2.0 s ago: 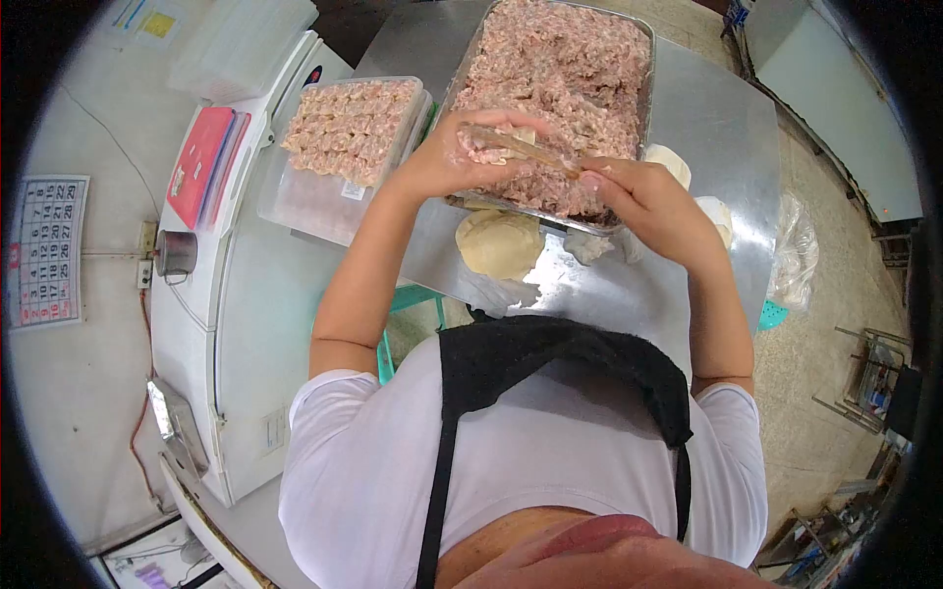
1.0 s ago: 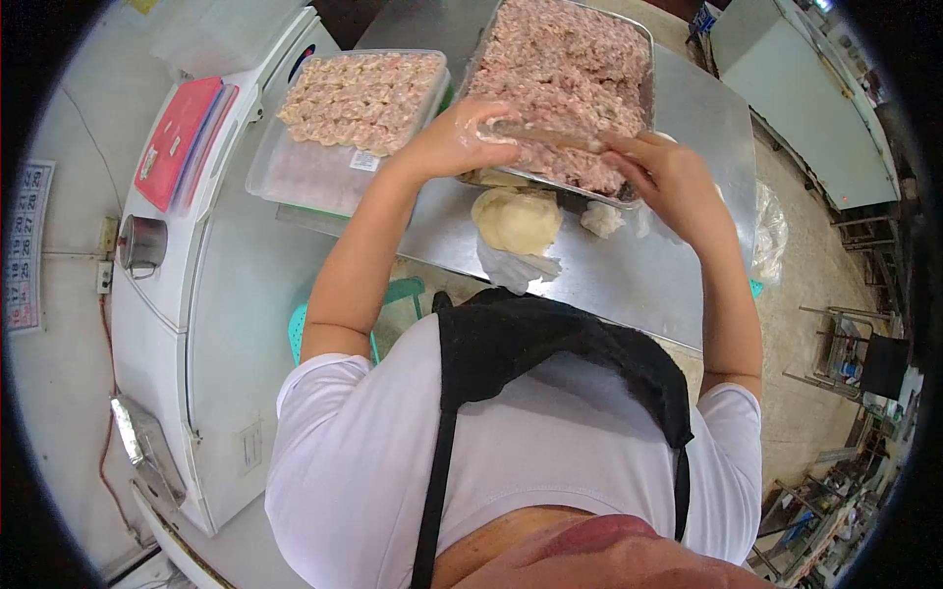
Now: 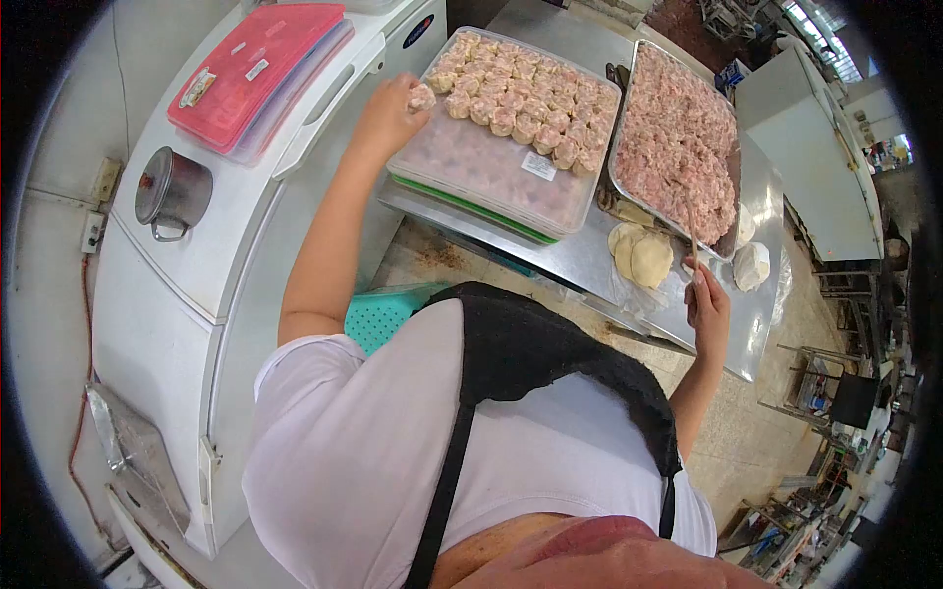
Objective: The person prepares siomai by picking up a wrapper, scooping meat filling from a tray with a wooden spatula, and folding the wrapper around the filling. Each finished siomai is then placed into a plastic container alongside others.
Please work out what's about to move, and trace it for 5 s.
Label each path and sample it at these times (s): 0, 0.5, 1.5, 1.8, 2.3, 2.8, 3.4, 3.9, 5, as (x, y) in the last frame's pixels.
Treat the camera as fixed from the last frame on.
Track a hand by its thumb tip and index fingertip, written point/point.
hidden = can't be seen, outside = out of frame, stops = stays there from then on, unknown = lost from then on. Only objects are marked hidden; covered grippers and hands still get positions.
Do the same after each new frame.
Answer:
wooden spatula: (693, 236) (699, 235) (726, 214) (742, 209) (709, 232) (703, 218) (702, 233) (720, 224) (716, 189)
siomai with yellow wrapper: hidden hidden hidden hidden hidden (645, 245) (657, 224) (684, 197) (673, 153)
left hand: (427, 111)/(416, 76) (429, 107)/(435, 76) (528, 120)/(531, 92) (672, 272)/(677, 257) (646, 230)/(647, 219) (643, 228)/(644, 218) (665, 209)/(662, 212) (681, 175)/(685, 167) (652, 115)/(672, 127)
right hand: (698, 271)/(687, 260) (704, 274)/(695, 263) (726, 226)/(728, 231) (759, 217)/(763, 222) (721, 233)/(723, 238) (724, 228)/(720, 235) (718, 234)/(714, 238) (731, 225)/(730, 224) (738, 216)/(736, 202)

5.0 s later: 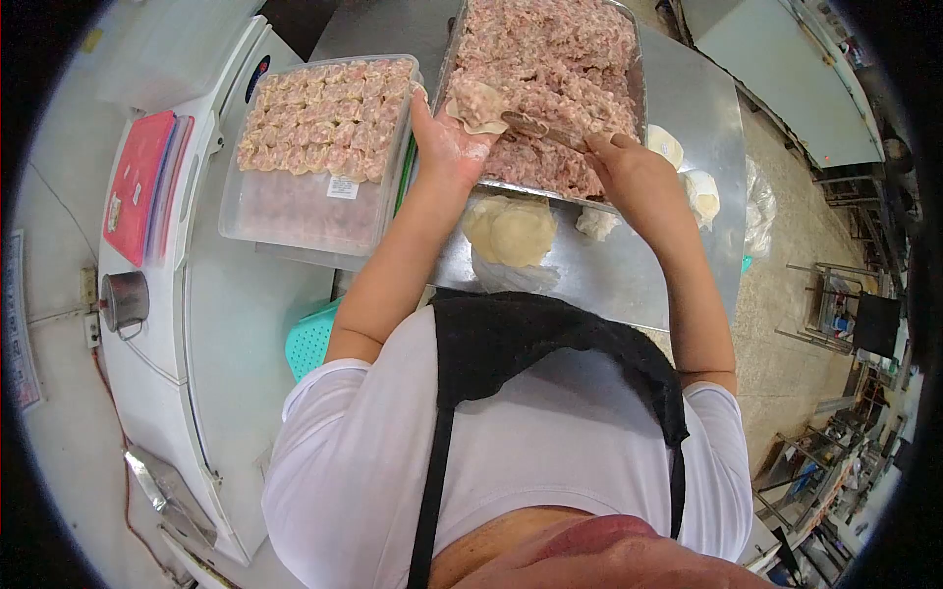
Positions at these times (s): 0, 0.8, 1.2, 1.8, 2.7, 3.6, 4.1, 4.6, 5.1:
wooden spatula: (548, 131) (586, 126) (591, 121) (568, 169) (505, 195) (558, 278) (533, 286) (506, 255) (544, 288)
siomai with yellow wrapper: (477, 107) (538, 116) (509, 119) (539, 159) (256, 190) (363, 193) stops
left hand: (413, 83)/(476, 74) (572, 129)/(574, 75) (528, 126)/(515, 106) (566, 196)/(577, 145) (262, 211)/(250, 174) (356, 212)/(350, 165) (320, 200)/(324, 163) (285, 172)/(277, 147) (306, 181)/(297, 143)
right hand: (594, 157)/(592, 137) (645, 159)/(627, 156) (640, 139)/(631, 120) (632, 197)/(619, 178) (508, 213)/(512, 198) (549, 322)/(549, 307) (526, 327)/(527, 311) (504, 297)/(503, 279) (536, 331)/(534, 315)

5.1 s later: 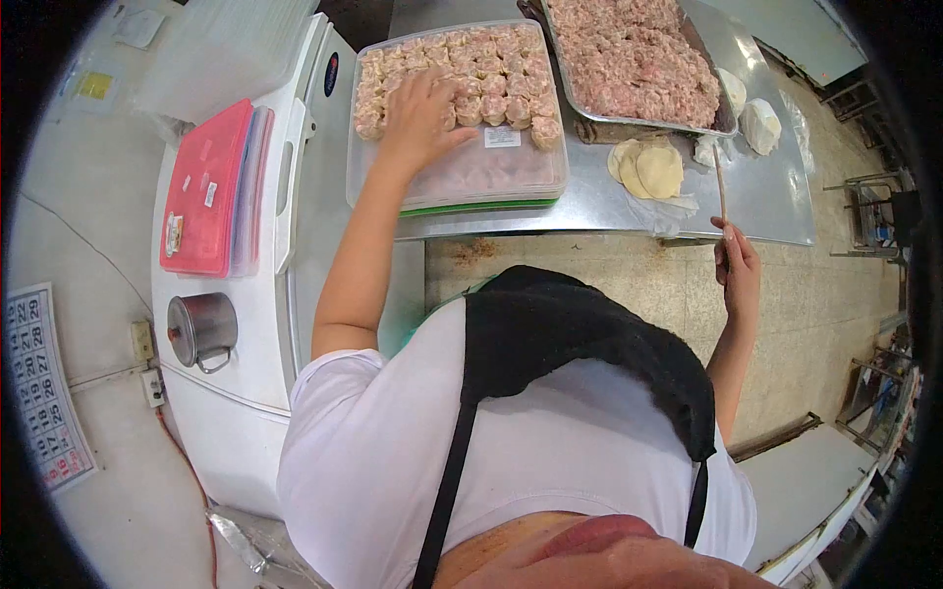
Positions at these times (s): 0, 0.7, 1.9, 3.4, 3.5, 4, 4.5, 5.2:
wooden spatula: (721, 188) (723, 173) (751, 121) hidden hidden (655, 101) (661, 88) (669, 69)
siomai with yellow wrapper: hidden hidden hidden (657, 137) (653, 141) (658, 144) (627, 159) (606, 71)
left hand: (471, 127)/(458, 87) (492, 117)/(491, 81) (697, 171)/(689, 152) (655, 136)/(647, 137) (641, 131)/(631, 130) (659, 141)/(653, 124) (612, 140)/(617, 133) (585, 58)/(590, 51)
right hand: (728, 225)/(715, 218) (734, 210)/(720, 203) (777, 145)/(762, 146) (651, 82)/(650, 81) (652, 107)/(652, 105) (681, 93)/(686, 93) (648, 107)/(655, 107) (702, 76)/(694, 74)

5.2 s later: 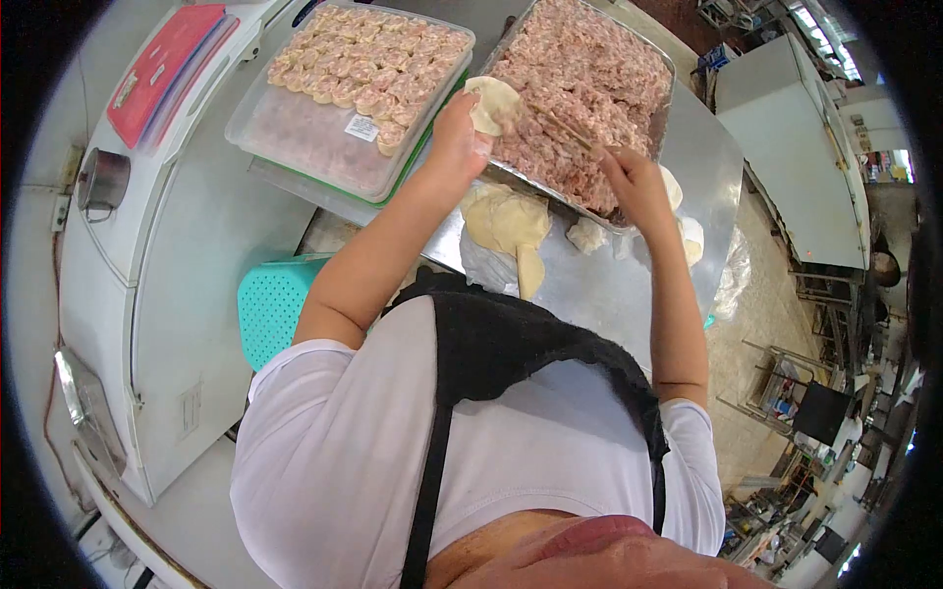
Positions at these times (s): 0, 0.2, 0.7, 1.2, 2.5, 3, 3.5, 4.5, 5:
wooden spatula: (567, 130) (576, 139) (572, 153) (539, 170) (660, 169) (628, 171) (659, 210) (480, 145) (532, 219)
siomai with yellow wrapper: (492, 105) (492, 116) (452, 136) (449, 147) (620, 157) (588, 148) (618, 181) (424, 123) (319, 117)
left hand: (473, 83)/(492, 79) (483, 100)/(493, 90) (436, 122)/(446, 107) (434, 133)/(441, 121) (648, 173)/(660, 117) (614, 173)/(603, 146) (638, 224)/(638, 190) (443, 154)/(448, 112) (321, 131)/(323, 87)
right hand: (601, 152)/(598, 148) (597, 152)/(605, 154) (583, 157)/(588, 161) (551, 167)/(560, 177) (695, 219)/(683, 213) (663, 204)/(663, 181) (681, 239)/(672, 217) (521, 194)/(534, 165) (529, 253)/(534, 238)

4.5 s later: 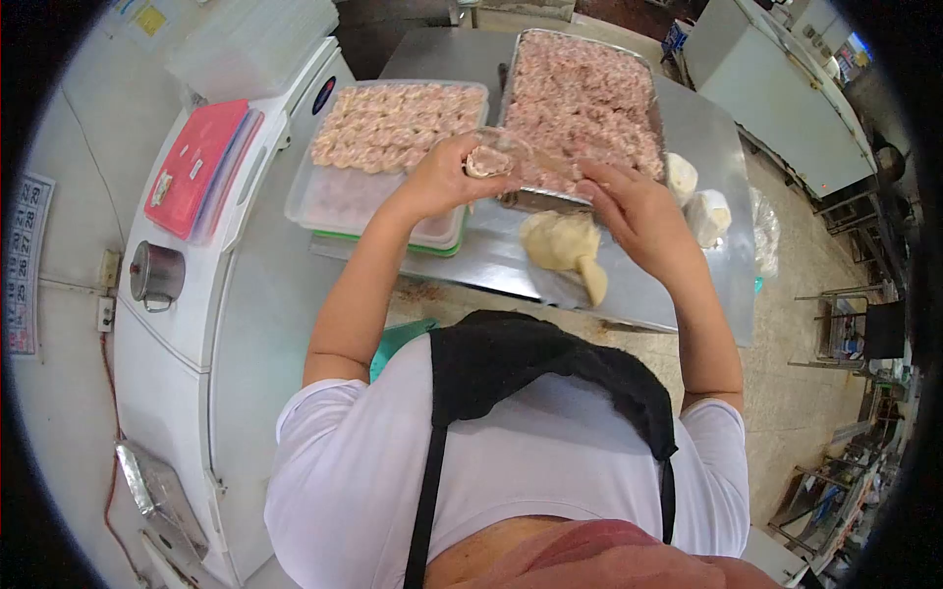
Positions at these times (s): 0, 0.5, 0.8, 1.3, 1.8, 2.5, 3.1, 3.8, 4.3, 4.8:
wooden spatula: (545, 161) (589, 221) (623, 240) (643, 210) (659, 181) (635, 183) (644, 207) (605, 193) (607, 187) (610, 181)
siomai with yellow wrapper: (485, 162) (380, 181) (422, 189) (430, 184) stops
folded yellow wrapper: (594, 280) (594, 280) (594, 280) (594, 280) (596, 283) (560, 228) (605, 239) hidden hidden hidden
siomai with yellow wrapper: hidden hidden hidden hidden hidden hidden hidden (585, 228) (559, 224) (591, 204)
left hand: (510, 182)/(503, 148) (386, 192)/(378, 153) (429, 199)/(421, 142) (428, 191)/(430, 140) (601, 271)/(615, 252) (581, 216)/(583, 217) (613, 234)/(616, 224) (582, 228)/(581, 217) (545, 221)/(544, 217) (583, 184)/(586, 183)
right hand: (587, 187)/(587, 166) (597, 249)/(595, 238) (629, 274)/(622, 263) (652, 245)/(646, 233) (690, 192)/(696, 198) (653, 187)/(655, 190) (656, 209)/(666, 216) (623, 196)/(628, 200) (562, 185)/(571, 183) (601, 189)/(598, 198)

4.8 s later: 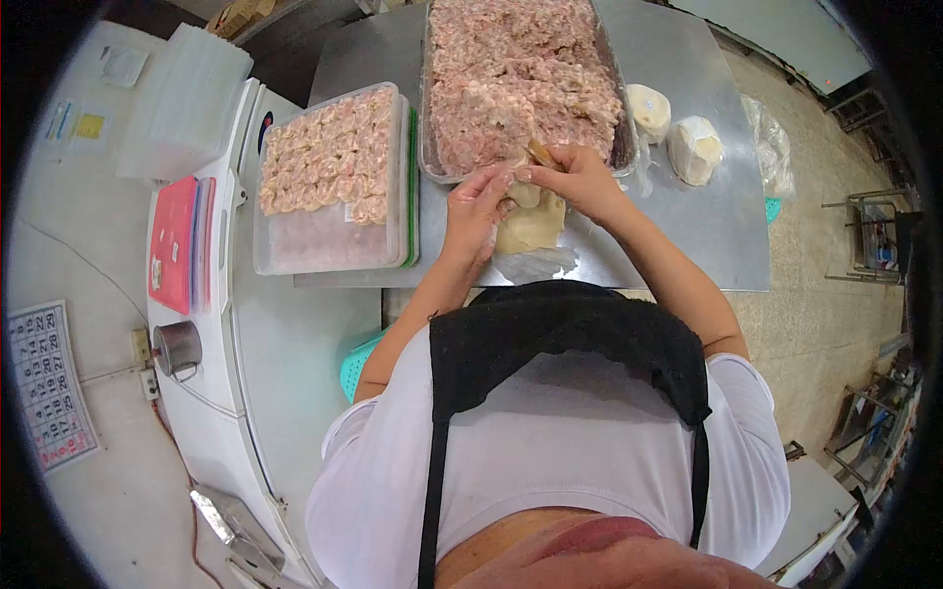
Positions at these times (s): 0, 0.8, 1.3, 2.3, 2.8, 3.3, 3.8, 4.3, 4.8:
wooden spatula: (539, 153) (515, 106) (531, 116) (591, 116) (588, 99) (595, 120) (484, 135) (527, 184) (572, 155)
siomai with yellow wrapper: (522, 188) (491, 104) (488, 116) (534, 114) (524, 117) (540, 132) (430, 171) (309, 221) (341, 212)
left hand: (504, 170)/(510, 165) (431, 84)/(475, 69) (433, 86)/(484, 75) (566, 130)/(544, 101) (555, 123)/(538, 106) (572, 146)/(560, 106) (471, 185)/(446, 155) (323, 232)/(306, 208) (350, 214)/(318, 176)
right hand: (526, 169)/(534, 175) (548, 137)/(545, 120) (592, 144)/(584, 119) (638, 128)/(621, 116) (640, 124)/(627, 105) (655, 143)/(637, 129) (559, 159)/(551, 131) (539, 204)/(537, 189) (599, 194)/(586, 204)

